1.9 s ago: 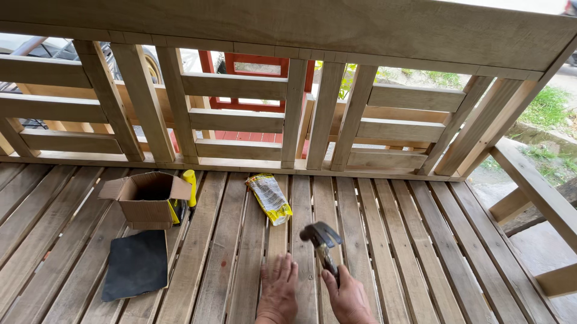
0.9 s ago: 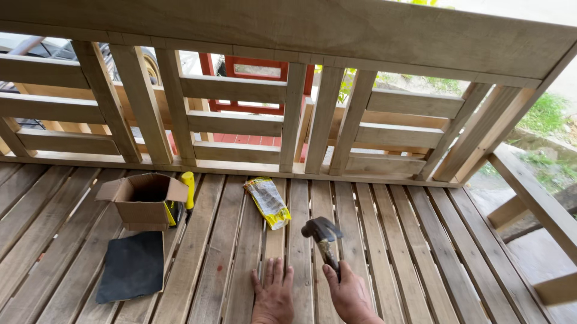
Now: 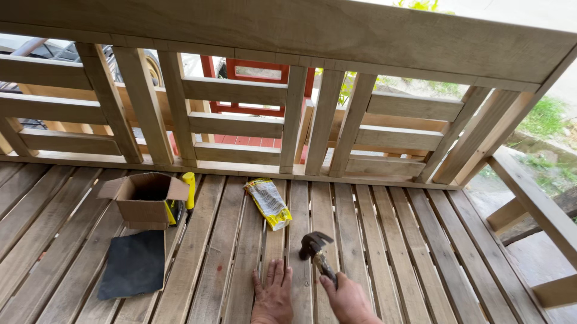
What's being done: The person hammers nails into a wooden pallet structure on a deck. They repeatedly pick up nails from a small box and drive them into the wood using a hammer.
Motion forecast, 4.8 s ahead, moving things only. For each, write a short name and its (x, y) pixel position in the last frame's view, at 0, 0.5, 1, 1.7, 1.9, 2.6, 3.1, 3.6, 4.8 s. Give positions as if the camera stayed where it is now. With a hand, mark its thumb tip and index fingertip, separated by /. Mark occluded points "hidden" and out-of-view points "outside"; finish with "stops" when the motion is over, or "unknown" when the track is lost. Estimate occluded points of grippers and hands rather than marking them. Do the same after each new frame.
claw hammer: (320, 257) (318, 255) (316, 254) (291, 241) (264, 222) (234, 206) (239, 212) (239, 214) (287, 236)
small metal nail: hidden hidden hidden hidden hidden hidden hidden (179, 193) (246, 229)
left hand: (280, 296)/(285, 267) (280, 294)/(285, 266) (284, 296)/(286, 266) (273, 275)/(277, 256) (233, 241)/(236, 229) (179, 204)/(179, 198) (176, 197)/(179, 195) (178, 194)/(181, 188) (252, 227)/(254, 223)
right hand: (321, 274)/(334, 284) (320, 272)/(335, 285) (320, 272)/(334, 283) (296, 265)/(308, 273) (263, 243)/(276, 251) (230, 226)/(244, 231) (235, 230)/(251, 241) (234, 232)/(250, 249) (288, 254)/(299, 269)

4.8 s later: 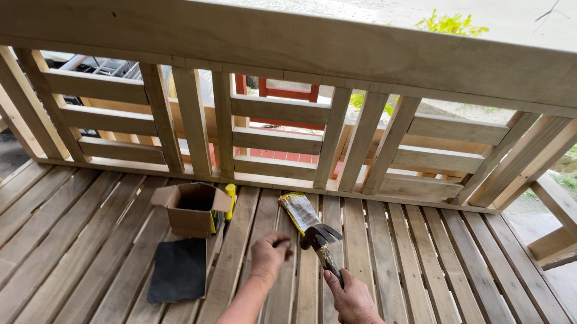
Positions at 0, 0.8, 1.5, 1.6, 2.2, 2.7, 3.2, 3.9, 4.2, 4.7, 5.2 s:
claw hammer: (324, 252) (337, 274) (333, 274) (332, 274) (330, 267) (324, 269) (330, 269) (325, 264) (335, 233) (328, 252) (328, 256)
small metal nail: (281, 242) (299, 264) (300, 262) stops
left hand: (287, 240)/(290, 237) (300, 263)/(300, 261) (301, 261)/(301, 260) (302, 261)/(302, 260) (303, 263)/(302, 264) (299, 265)/(300, 263) (297, 274)/(298, 263) (298, 296)/(303, 287) (298, 299)/(303, 286) (296, 302)/(291, 272) (292, 294)/(286, 264)
right hand: (326, 271)/(335, 286) (341, 293)/(352, 311) (337, 294)/(350, 309) (337, 295)/(349, 309) (334, 289)/(343, 300) (327, 288)/(340, 298) (333, 288)/(345, 297) (328, 281)/(341, 291) (337, 257)/(342, 269) (332, 272)/(341, 280) (331, 275)/(340, 282)

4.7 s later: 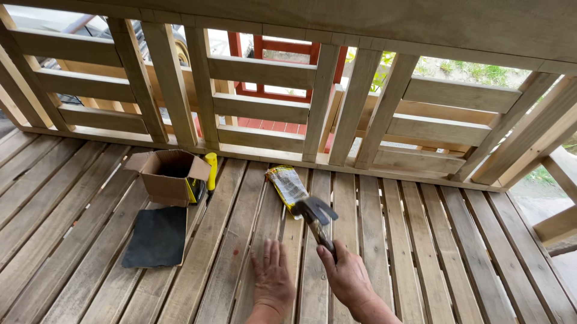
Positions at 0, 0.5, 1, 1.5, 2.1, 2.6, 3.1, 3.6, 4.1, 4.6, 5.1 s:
claw hammer: (316, 227) (317, 231) (315, 243) (320, 230) (322, 223) (317, 224) (315, 243) (312, 244) (312, 242) (314, 230) (313, 223)
right hand: (320, 247)/(330, 256) (319, 250)/(329, 258) (317, 261)/(330, 268) (319, 253)/(323, 257) (319, 245)/(324, 249) (319, 248)/(328, 259) (318, 261)/(331, 272) (315, 263)/(328, 272) (314, 258)/(328, 267) (316, 250)/(323, 260) (317, 247)/(326, 260)

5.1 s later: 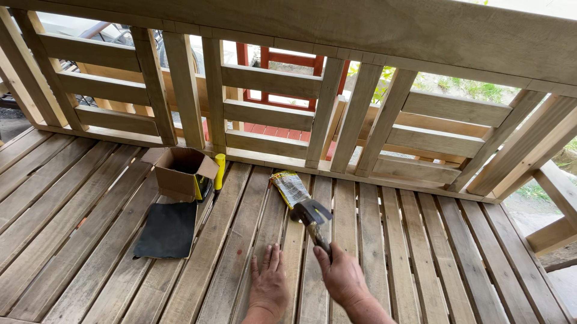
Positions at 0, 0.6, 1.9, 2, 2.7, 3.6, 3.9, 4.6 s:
claw hammer: (314, 228) (310, 240) (234, 176) (237, 175) (256, 185) (253, 183) (254, 183) (251, 195)
left hand: (278, 276)/(278, 248) (275, 276)/(277, 249) (199, 176)/(207, 176) (205, 180)/(211, 182) (219, 188)/(222, 187) (218, 182)/(219, 180) (217, 179)/(222, 175) (224, 181)/(228, 174)
right hand: (318, 250)/(326, 264) (314, 259)/(326, 271) (228, 193)/(237, 211) (230, 192)/(238, 210) (247, 196)/(256, 216) (243, 195)/(252, 214) (244, 196)/(252, 215) (245, 212)/(250, 231)

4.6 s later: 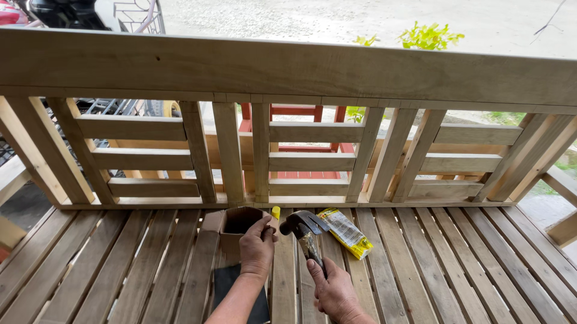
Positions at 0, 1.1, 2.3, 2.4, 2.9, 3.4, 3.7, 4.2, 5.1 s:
claw hammer: (307, 240) (363, 276) (346, 275) (345, 275) (344, 278) (347, 278) (351, 279) (337, 273) (349, 268)
small metal nail: (268, 229) (315, 274) (320, 278) (319, 277) (320, 279) (323, 279) hidden hidden hidden
left hand: (271, 228)/(273, 221) (315, 274)/(315, 272) (324, 278)/(323, 277) (323, 277)/(321, 277) (323, 279)/(324, 281) (321, 280)/(319, 274) (316, 302)/(318, 288) (317, 300)/(318, 288) (317, 299)/(321, 303)
right hand: (308, 258)/(314, 276) (373, 294)/(381, 310) (356, 293)/(367, 308) (356, 292)/(366, 307) (353, 295)/(366, 311) (357, 297)/(370, 305) (360, 297)/(370, 302) (348, 293)/(361, 293) (357, 284)/(367, 289)

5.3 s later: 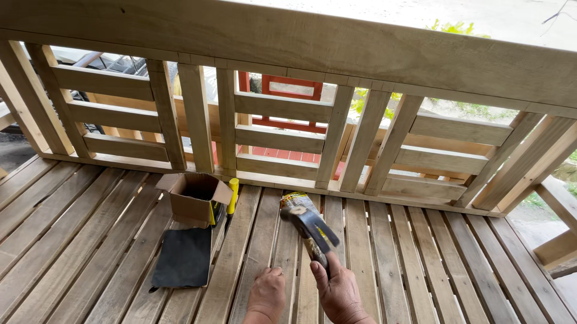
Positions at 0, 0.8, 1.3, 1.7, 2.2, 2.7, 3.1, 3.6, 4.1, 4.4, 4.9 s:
claw hammer: (312, 241) (310, 250) (305, 239) (309, 259) (305, 260) (306, 246) (303, 252) (299, 254) (258, 212) (251, 205) (275, 214)
left hand: (278, 283)/(281, 289) (280, 278)/(280, 279) (275, 280)/(278, 279) (275, 280)/(278, 282) (274, 278)/(275, 278) (273, 281)/(275, 284) (274, 282)/(276, 281) (273, 277)/(275, 277) (220, 219)/(225, 216) (215, 208)/(222, 206) (232, 216)/(235, 212)
right hand: (315, 266)/(321, 269) (311, 271)/(315, 273) (309, 262)/(316, 272) (313, 275)/(325, 288) (308, 275)/(321, 288) (309, 266)/(316, 280) (308, 270)/(321, 284) (301, 269)/(313, 282) (257, 230)/(262, 242) (248, 218)/(251, 235) (272, 230)/(279, 236)

